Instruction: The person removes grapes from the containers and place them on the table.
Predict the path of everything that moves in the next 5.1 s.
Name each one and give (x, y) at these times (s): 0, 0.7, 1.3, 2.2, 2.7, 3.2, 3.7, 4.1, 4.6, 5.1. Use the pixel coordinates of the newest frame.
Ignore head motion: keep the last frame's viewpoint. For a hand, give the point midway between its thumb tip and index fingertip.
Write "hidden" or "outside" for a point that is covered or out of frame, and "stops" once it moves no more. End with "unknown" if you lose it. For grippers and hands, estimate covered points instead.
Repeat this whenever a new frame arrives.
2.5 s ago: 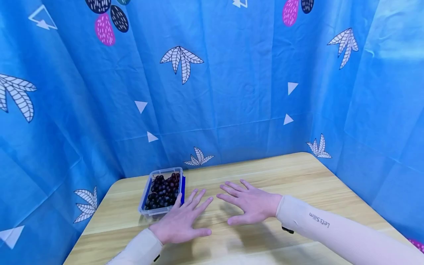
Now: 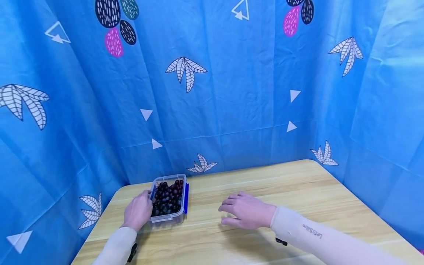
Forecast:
clear plastic container with blue latches: (168, 199) (169, 199) (169, 200) (168, 200) (168, 200) (171, 201) (179, 204) (187, 208) (196, 209) (198, 209)
bunch of black grapes: (164, 203) (165, 204) (165, 204) (164, 204) (164, 205) (167, 206) (175, 209) (183, 213) (192, 214) (194, 214)
left hand: (145, 197) (145, 197) (145, 197) (145, 197) (146, 197) (148, 198) (156, 200) (164, 201) (174, 204) (177, 202)
right hand: (217, 217) (201, 207) (187, 192) (177, 185) (178, 185) (181, 187) (190, 190) (197, 192) (206, 194) (208, 194)

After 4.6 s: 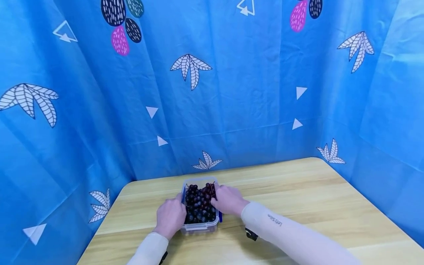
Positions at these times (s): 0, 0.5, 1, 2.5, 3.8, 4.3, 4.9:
clear plastic container with blue latches: (201, 205) (203, 206) (204, 205) (209, 205) stops
bunch of black grapes: (197, 211) (199, 211) (200, 210) (205, 210) stops
left hand: (179, 201) (182, 199) (184, 197) (188, 193) stops
right hand: (211, 191) (213, 191) (215, 190) (219, 190) (214, 191) (202, 196) (195, 208)

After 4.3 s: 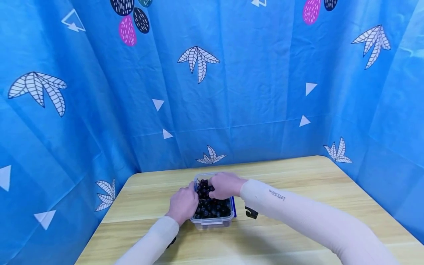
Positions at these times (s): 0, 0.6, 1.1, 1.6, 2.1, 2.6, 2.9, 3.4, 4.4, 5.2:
right hand: (206, 192) (200, 203) (199, 208) (198, 210) (199, 211) (198, 212) (200, 213) (198, 213) (198, 215) (196, 211)

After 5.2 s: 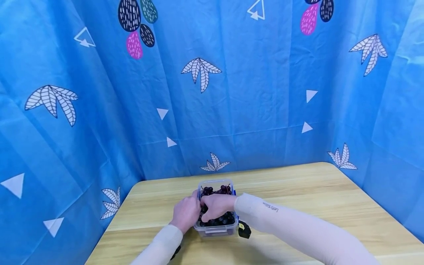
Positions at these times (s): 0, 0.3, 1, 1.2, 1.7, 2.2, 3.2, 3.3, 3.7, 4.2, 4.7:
bunch of black grapes: (216, 216) (215, 215) (214, 212) (214, 211) (216, 207) (216, 204) (217, 200) (218, 199) (221, 196) (229, 194) (238, 191)
right hand: (199, 216) (200, 214) (202, 208) (203, 206) (206, 199) (206, 192) (208, 182) (209, 181) (214, 177) (223, 173) (233, 171)

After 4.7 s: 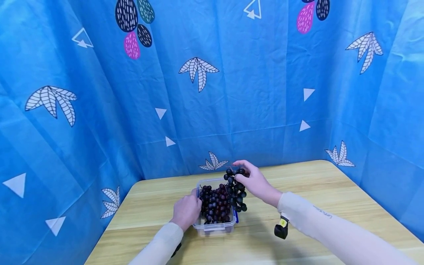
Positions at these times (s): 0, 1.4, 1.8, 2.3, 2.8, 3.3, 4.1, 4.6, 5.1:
bunch of black grapes: (237, 189) (249, 196) stops
right hand: (231, 170) (245, 178) (245, 181) (243, 181) (243, 180) (242, 180) (243, 182) (246, 180) (250, 183)

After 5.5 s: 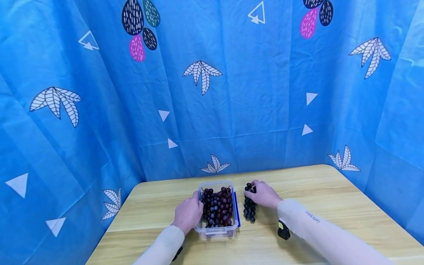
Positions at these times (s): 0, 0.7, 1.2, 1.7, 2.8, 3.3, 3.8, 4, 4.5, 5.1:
right hand: (246, 189) (246, 191) (242, 192) (240, 196) stops

